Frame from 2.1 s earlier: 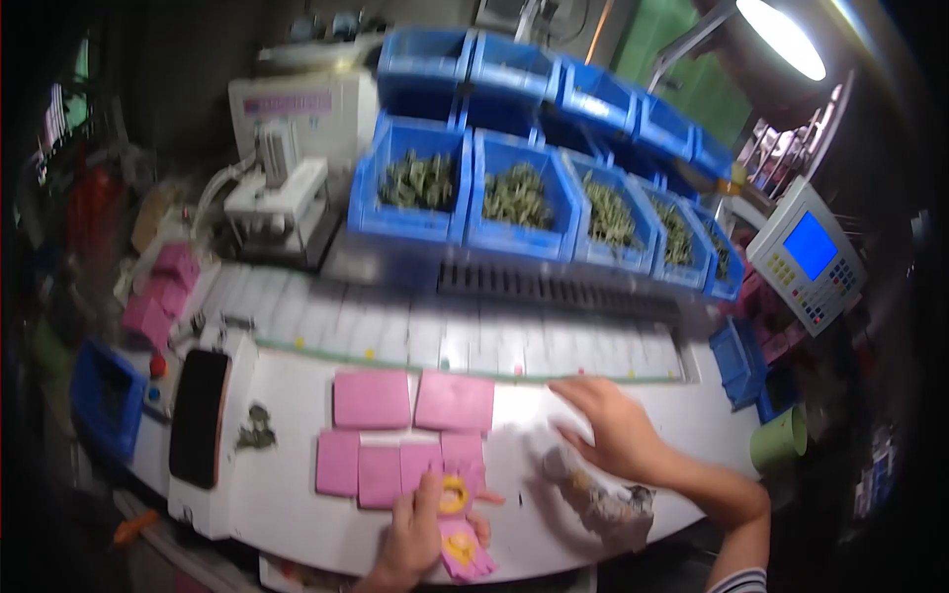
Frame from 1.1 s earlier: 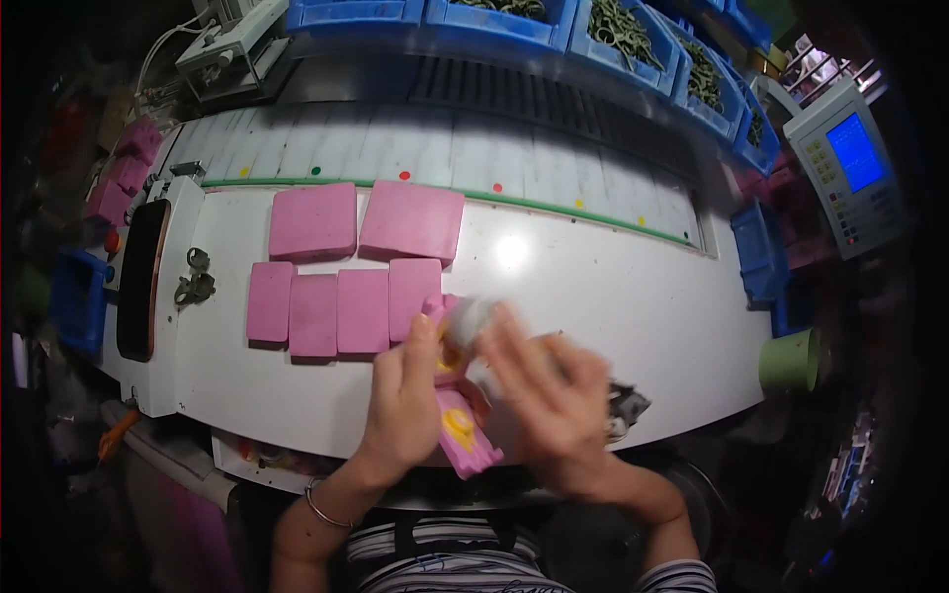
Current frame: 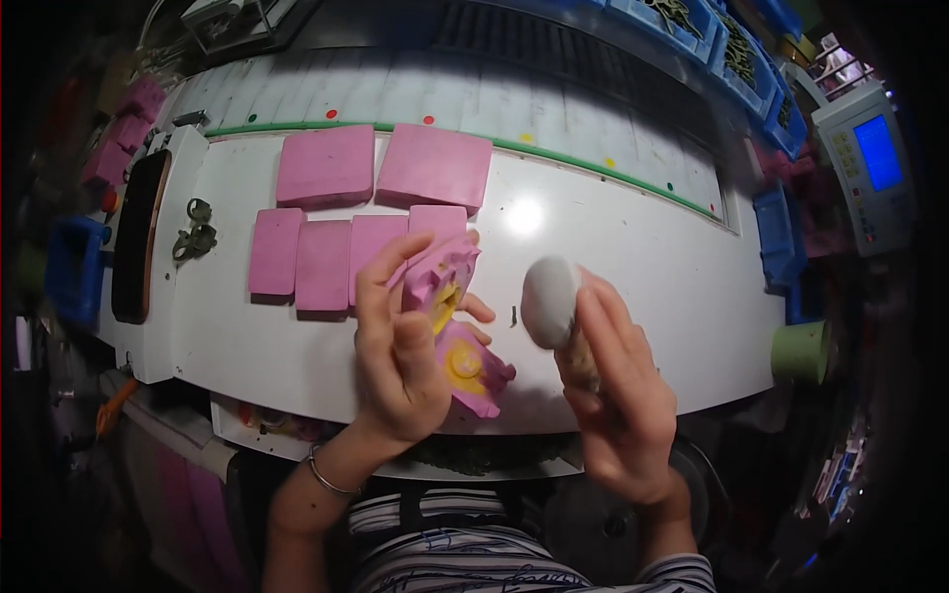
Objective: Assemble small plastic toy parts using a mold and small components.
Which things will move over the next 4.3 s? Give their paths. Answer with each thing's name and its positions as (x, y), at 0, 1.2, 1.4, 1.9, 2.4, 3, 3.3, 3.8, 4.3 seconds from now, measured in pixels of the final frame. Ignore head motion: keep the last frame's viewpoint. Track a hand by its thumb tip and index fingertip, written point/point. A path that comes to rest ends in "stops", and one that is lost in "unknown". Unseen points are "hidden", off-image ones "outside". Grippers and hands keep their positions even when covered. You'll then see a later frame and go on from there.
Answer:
pink rubber mold: (454, 323) (446, 310) (455, 330) (449, 359) (434, 362) (241, 77) (232, 74) hidden hidden
pink rubber mold: (437, 224) (437, 224) (437, 224) (437, 224) (437, 224) (437, 224) (437, 224) (432, 264) (443, 295)
tied white cloth powder pouch: (574, 350) (531, 383) (543, 366) (595, 359) stops
left hand: (417, 318)/(428, 235) (397, 340)/(380, 224) (432, 343)/(426, 249) (376, 359)/(424, 267) (396, 455)/(440, 266) (238, 75)/(246, 94) (241, 69)/(218, 75) (404, 259)/(391, 205) (420, 260)/(481, 272)
right hand: (563, 406)/(547, 301) (551, 413)/(501, 338) (565, 416)/(503, 345) (489, 398)/(483, 371) (466, 371)/(466, 305) (436, 322)/(430, 230) (452, 331)/(452, 231) (448, 319)/(461, 215) (440, 361)/(491, 292)

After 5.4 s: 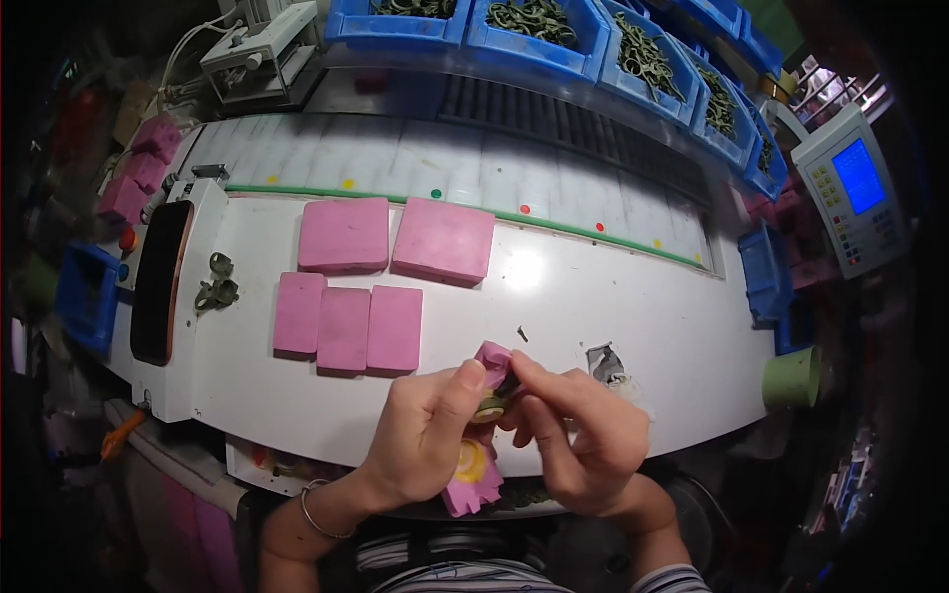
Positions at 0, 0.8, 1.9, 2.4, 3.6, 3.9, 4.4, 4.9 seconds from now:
pink rubber mold: (480, 430) (477, 432) (430, 398) (411, 389) (416, 371) (445, 376) (479, 394) (460, 389)
tied white cloth powder pouch: (611, 385) (611, 385) (611, 385) (611, 385) (551, 399) (592, 361) (535, 377) (562, 368)
left hand: (472, 366)/(501, 407) (482, 358)/(509, 422) (392, 349)/(460, 378) (382, 342)/(456, 362) (391, 320)/(436, 344) (404, 313)/(462, 350) (429, 315)/(479, 355) (416, 300)/(485, 350)
right hand: (522, 403)/(516, 359) (529, 398)/(523, 385) (545, 407)/(540, 377) (536, 406)/(525, 376) (545, 421)/(519, 359) (610, 388)/(597, 317) (544, 419)/(506, 358) (563, 405)/(540, 350)

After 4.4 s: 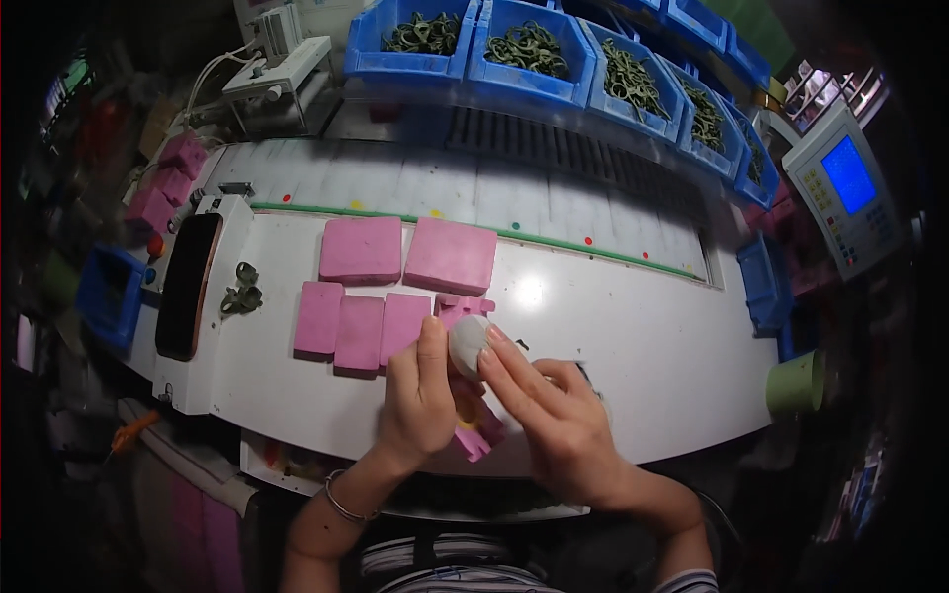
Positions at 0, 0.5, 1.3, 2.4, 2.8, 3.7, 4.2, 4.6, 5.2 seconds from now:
pink rubber mold: (470, 385) (459, 381) (472, 392) (454, 361) (468, 372) (473, 406) (481, 432) (459, 418) (477, 418)
tied white cloth powder pouch: (526, 378) (550, 370) (532, 384) (531, 423) (536, 423) (550, 408) (550, 408) (558, 402) (540, 397)
left hand: (430, 321)/(476, 359) (419, 308)/(481, 355) (431, 318)/(488, 354) (405, 338)/(406, 283) (417, 347)/(418, 295) (441, 333)/(505, 381) (468, 387)/(481, 316) (444, 357)/(479, 343) (455, 346)/(485, 335)
right hand: (536, 418)/(495, 355) (553, 404)/(527, 350) (527, 415)/(488, 383) (562, 456)/(493, 403) (549, 464)/(479, 416) (505, 479)/(488, 461) (512, 353)/(483, 391) (545, 425)/(530, 363) (529, 436)/(503, 368)

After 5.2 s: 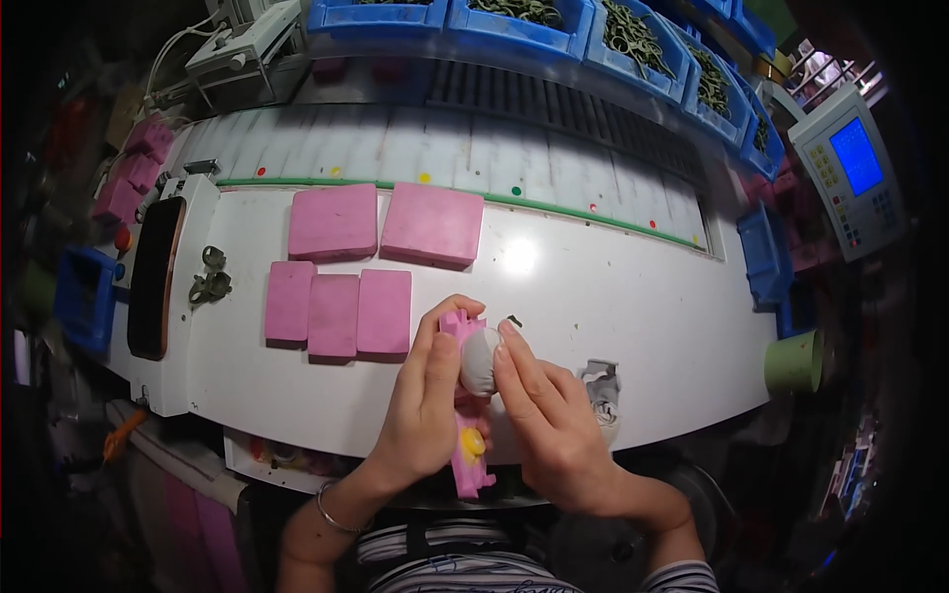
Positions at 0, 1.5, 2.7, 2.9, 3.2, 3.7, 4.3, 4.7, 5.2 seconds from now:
pink rubber mold: (467, 406) (308, 183) hidden hidden hidden hidden hidden hidden hidden
pink rubber mold: (384, 311) (384, 311) (463, 316) (453, 332) (417, 342) (450, 399) (434, 432) (449, 439) (454, 425)
tied white cloth powder pouch: (537, 380) (574, 364) stops
green wax ring: hidden hidden (470, 313) (438, 316) (404, 314) (455, 365) (493, 397) (494, 411) (498, 409)
left hand: (439, 326)/(473, 310) (288, 150)/(328, 173) (450, 312)/(476, 305) (395, 276)/(464, 290) (351, 277)/(438, 288) (413, 306)/(480, 371) (415, 388)/(471, 354) (462, 412)/(481, 377) (465, 398)/(483, 365)
right hand: (525, 422)/(495, 351) (424, 364)/(438, 272) (439, 380)/(493, 310) (459, 399)/(520, 347) (457, 440)/(442, 410) (487, 337)/(483, 326) (520, 396)/(536, 362) (515, 415)/(536, 380) (522, 417)/(541, 393)

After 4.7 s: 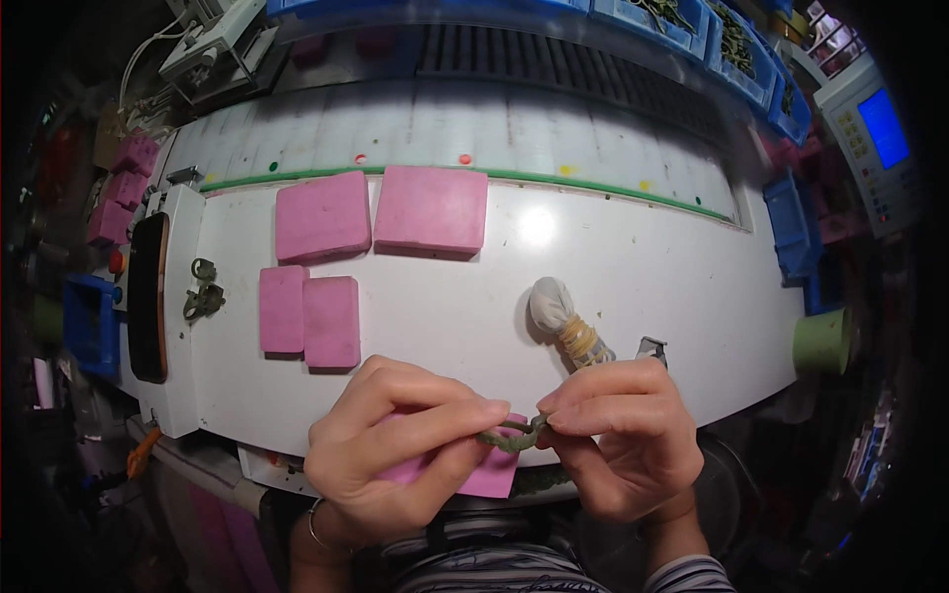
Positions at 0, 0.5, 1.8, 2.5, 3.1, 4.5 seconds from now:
pink rubber mold: (463, 463) (470, 448) (446, 384) (478, 371) (485, 381) (492, 386)
tied white cloth powder pouch: (583, 345) (583, 345) (583, 345) (596, 349) (579, 355) (565, 362)
left hand: (476, 431)/(496, 400) (480, 415)/(497, 386) (392, 308)/(443, 316) (434, 294)/(504, 323) (438, 303)/(508, 349) (440, 310)/(504, 328)
right hand: (535, 433)/(558, 406) (544, 434)/(565, 418) (603, 222)/(583, 225) (598, 382)/(577, 303) (542, 395)/(527, 335) (541, 401)/(509, 347)

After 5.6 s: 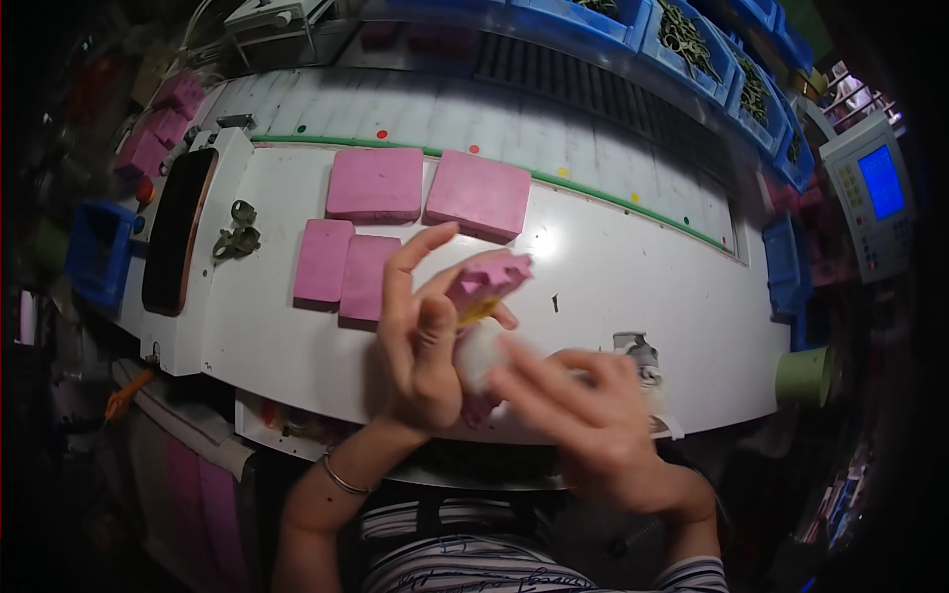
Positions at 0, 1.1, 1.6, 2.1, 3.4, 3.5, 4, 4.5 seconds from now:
pink rubber mold: (480, 311) (301, 118) (273, 80) hidden hidden hidden hidden hidden
pink rubber mold: (366, 277) (366, 277) (364, 293) (451, 284) (508, 362) (507, 360) (509, 363) (485, 344)
tied white cloth powder pouch: (556, 378) (584, 357) stops
green wax ring: hidden hidden hidden hidden (505, 344) (505, 340) (510, 347) (549, 377)
left hand: (437, 299)/(447, 225) (304, 105)/(335, 133) (285, 89)/(264, 80) (481, 295)/(472, 275) (486, 282)/(515, 343) (486, 280)/(512, 343) (494, 286)/(514, 348) (466, 264)/(509, 324)
right hand: (553, 423)/(506, 358) (411, 341)/(414, 240) (387, 342)/(381, 246) (437, 346)/(487, 219) (526, 336)/(532, 302) (525, 337)/(532, 305) (538, 342)/(535, 316) (578, 371)/(579, 341)

